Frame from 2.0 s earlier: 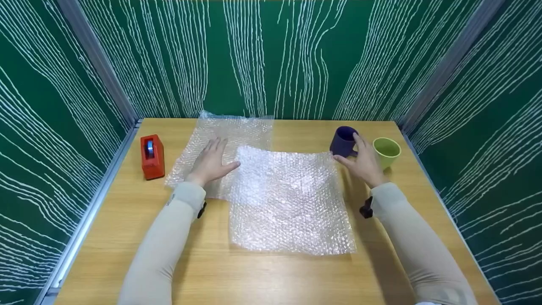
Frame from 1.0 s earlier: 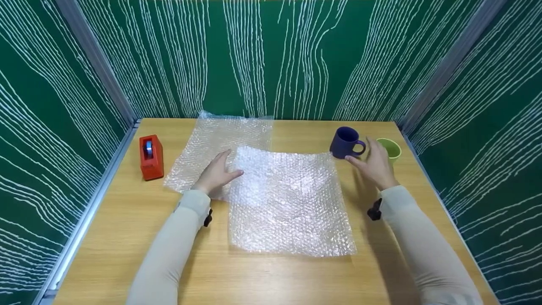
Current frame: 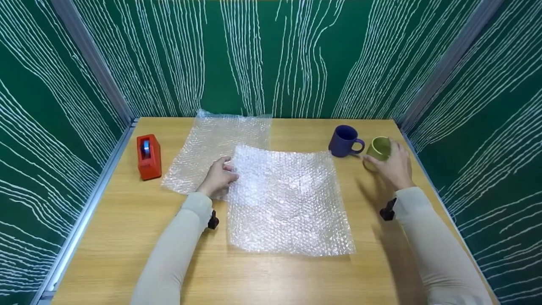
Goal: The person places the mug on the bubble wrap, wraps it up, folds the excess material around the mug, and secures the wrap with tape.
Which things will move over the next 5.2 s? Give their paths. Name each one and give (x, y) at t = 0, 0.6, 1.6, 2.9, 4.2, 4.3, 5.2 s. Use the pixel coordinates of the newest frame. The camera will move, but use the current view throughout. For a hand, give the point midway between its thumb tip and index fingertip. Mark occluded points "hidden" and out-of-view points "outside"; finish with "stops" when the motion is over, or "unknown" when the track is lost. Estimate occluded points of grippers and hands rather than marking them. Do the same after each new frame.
green mug: (379, 152) (381, 154) (381, 154) (383, 149) (363, 135) (358, 135) (326, 158)
right hand: (388, 145) (399, 146) (399, 143) (398, 141) (374, 129) (370, 129) (338, 154)

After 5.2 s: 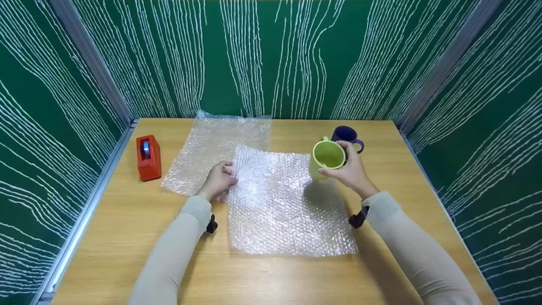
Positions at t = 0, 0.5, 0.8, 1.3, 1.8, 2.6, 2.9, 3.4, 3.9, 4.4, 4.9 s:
green mug: (326, 159) (310, 171) (303, 175) (293, 181) (287, 186) stops
left hand: (246, 171) (245, 171) (246, 172) (245, 172) (246, 172) (250, 158) (253, 154) (259, 150) (275, 153) (291, 164) (298, 176)
right hand: (338, 154) (322, 167) (314, 171) (303, 178) (297, 183) (298, 181) (299, 181) (298, 182) (299, 182) (299, 181) (304, 179)

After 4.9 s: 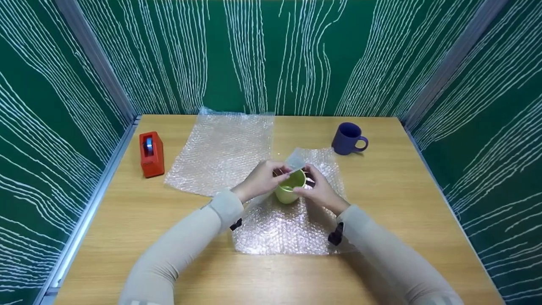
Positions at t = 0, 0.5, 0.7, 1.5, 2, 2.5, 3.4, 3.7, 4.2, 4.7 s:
right hand: (307, 176) (313, 168) (311, 172) (311, 174) (311, 172) (318, 172) (327, 188) (333, 194) (347, 197) (353, 204)

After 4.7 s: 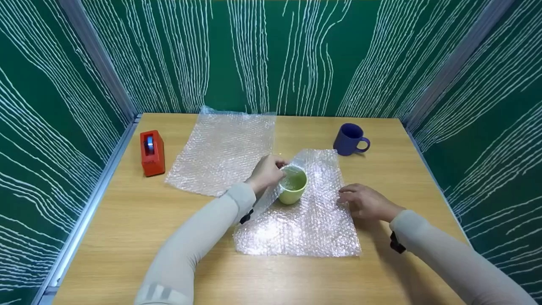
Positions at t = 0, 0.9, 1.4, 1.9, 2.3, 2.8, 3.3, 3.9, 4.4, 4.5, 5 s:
bubble wrap sheet: (296, 207) (294, 206) (290, 204) (284, 201) stops
right hand: (355, 205) (349, 195) (345, 183) (334, 174) (328, 169) (323, 164) (319, 163) (315, 168) (303, 188) stops

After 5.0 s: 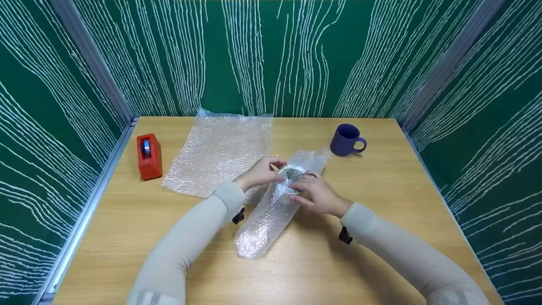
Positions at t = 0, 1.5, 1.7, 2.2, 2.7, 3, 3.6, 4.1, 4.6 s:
right hand: (300, 192) (318, 171) (317, 171) (312, 169) (309, 171) (308, 171) (321, 161) (324, 154) (323, 153)

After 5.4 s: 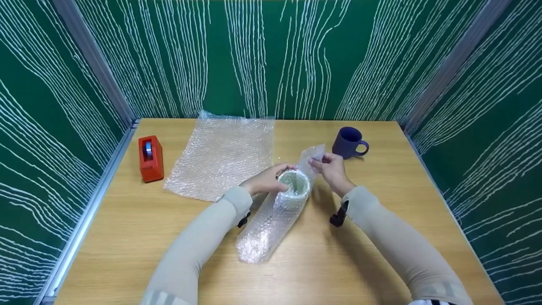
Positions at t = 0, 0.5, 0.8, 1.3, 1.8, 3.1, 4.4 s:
right hand: (320, 159) (315, 165) (313, 169) (311, 175) (313, 176) (310, 172) (306, 162)

